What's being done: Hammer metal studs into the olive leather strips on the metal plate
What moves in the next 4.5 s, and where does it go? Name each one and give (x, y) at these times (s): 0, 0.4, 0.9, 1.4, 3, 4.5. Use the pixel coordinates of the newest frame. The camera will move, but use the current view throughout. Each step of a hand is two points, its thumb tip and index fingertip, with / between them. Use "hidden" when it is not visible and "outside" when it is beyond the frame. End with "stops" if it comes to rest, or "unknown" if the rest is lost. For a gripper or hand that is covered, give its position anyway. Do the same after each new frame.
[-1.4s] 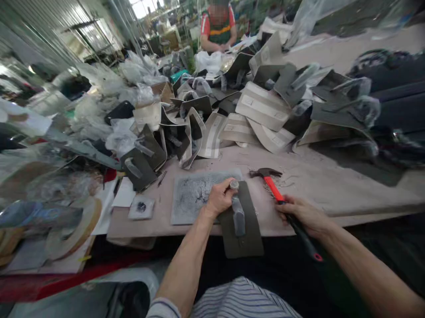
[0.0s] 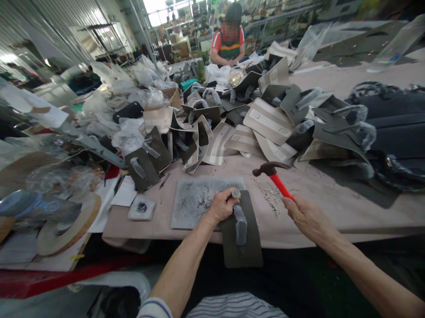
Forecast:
red and black claw hammer: (287, 196) (285, 203) (285, 203) (285, 203) (379, 161) hidden
metal stud-setting punch: (236, 195) (235, 195) (202, 173) (231, 184) (237, 187) hidden
olive leather panel with wrapped handle: (241, 230) (242, 230) (245, 220) (242, 222) (244, 223) hidden
left hand: (237, 200)/(239, 197) (238, 200)/(239, 196) (214, 175)/(209, 171) (237, 186)/(235, 183) (238, 194)/(241, 192) unknown
right hand: (283, 198)/(288, 210) (253, 224)/(237, 215) (255, 203)/(255, 202) (235, 211)/(240, 206) (317, 194)/(321, 198) unknown

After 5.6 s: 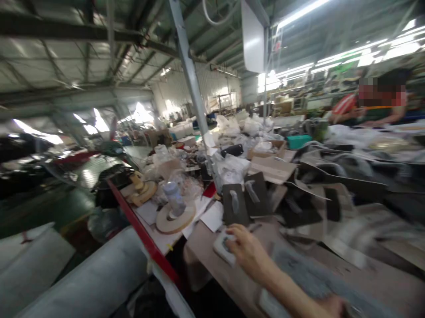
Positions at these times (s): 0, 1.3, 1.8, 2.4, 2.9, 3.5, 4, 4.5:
metal stud-setting punch: hidden (344, 297) outside outside outside outside outside (401, 310)
olive leather panel with wrapped handle: (234, 204) outside outside outside outside outside outside outside
right hand: (232, 244)/(225, 239) outside outside outside outside unknown

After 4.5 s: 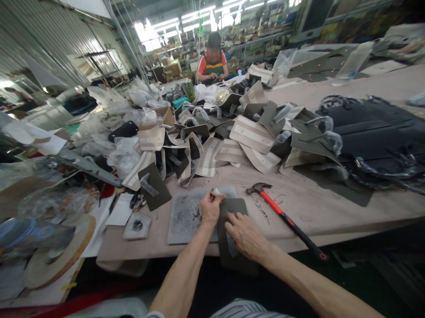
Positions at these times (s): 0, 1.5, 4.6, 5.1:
metal stud-setting punch: (215, 193) (229, 197) hidden (207, 201)
olive leather panel with wrapped handle: (153, 186) (153, 186) (154, 189) (217, 189)
left hand: (223, 195)/(221, 196) (233, 202)/(234, 199) unknown
right hand: (235, 232)/(229, 231) (275, 219)/(277, 219) (142, 198)/(140, 195) (207, 187)/(206, 167)

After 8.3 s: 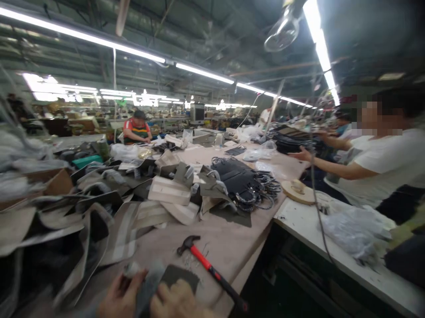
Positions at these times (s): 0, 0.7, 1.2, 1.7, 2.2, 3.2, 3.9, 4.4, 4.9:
red and black claw hammer: (207, 266) (207, 266) (205, 269) (204, 268) (204, 268) (207, 267) (197, 294) (180, 257) (169, 288)
metal stud-setting punch: hidden (136, 286) (134, 285) (132, 284) (135, 287) (142, 283) (145, 284) (148, 285) (148, 289)
olive leather panel with wrapped handle: (176, 290) outside outside outside stops
right hand: (155, 299)/(157, 286) outside/(157, 307) (206, 275)/(211, 267) (148, 294)/(148, 301) (191, 293)/(196, 293) (208, 278)/(212, 271) (188, 288)/(191, 295) (175, 271)/(185, 276) (172, 276)/(183, 279)

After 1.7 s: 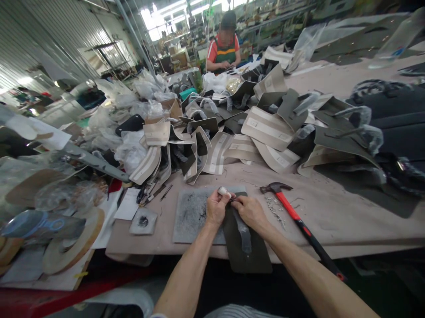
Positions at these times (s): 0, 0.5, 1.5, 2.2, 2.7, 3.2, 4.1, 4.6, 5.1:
red and black claw hammer: (294, 217) (294, 217) (292, 216) (280, 229) (283, 197) (264, 213) (284, 213) stops
metal stud-setting punch: (223, 192) (225, 194) (229, 195) (231, 196) (234, 198) (233, 200) (231, 197) (207, 201) (207, 201)
olive leather panel with wrapped handle: (245, 234) (244, 234) (244, 234) (244, 234) (244, 234) (244, 234) (243, 234) (228, 191) hidden
left hand: (229, 193)/(228, 193) (232, 195)/(230, 195) (235, 200)/(235, 196) (235, 201)/(237, 198) (236, 204)/(238, 202) (237, 204)/(238, 201) (239, 202)/(237, 198) (210, 200)/(212, 200) (213, 203)/(214, 198)
right hand: (233, 202)/(232, 206) (273, 224)/(274, 226) (291, 224)/(296, 221) (268, 219)/(271, 225) (274, 206)/(282, 214) (270, 207)/(277, 214) (247, 226)/(232, 214) (238, 172)/(234, 177) (184, 174)/(193, 171)

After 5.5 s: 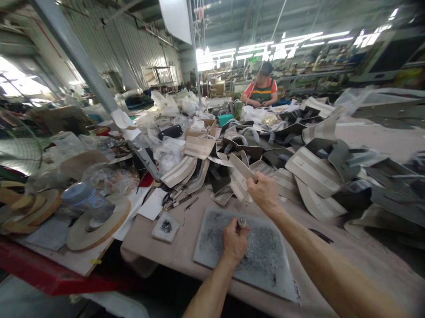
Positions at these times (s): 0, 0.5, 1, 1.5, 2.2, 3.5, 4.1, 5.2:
red and black claw hammer: (323, 238) (323, 238) (323, 238) (345, 281) (360, 275) (356, 294) (356, 294) (342, 285)
metal stud-setting punch: (242, 223) (230, 225) (273, 228) (275, 229) (281, 234) (280, 237) (274, 221) (275, 232)
olive leather panel with wrapped handle: (243, 173) (285, 270) (282, 282) (291, 287) (291, 287) (291, 289) (290, 294) (292, 291)
left hand: (247, 230)/(246, 226) (239, 226)/(235, 223) (287, 235)/(277, 229) (287, 236)/(279, 232) (284, 243)/(287, 242) (287, 246)/(287, 244) (286, 228)/(281, 223) (285, 239)/(282, 237)
right hand: (251, 180)/(250, 185) outside/(277, 314) outside (337, 284)/(344, 284) (347, 264)/(343, 275) (304, 290)/(284, 271) (285, 268)/(284, 247) (341, 289)/(351, 298)

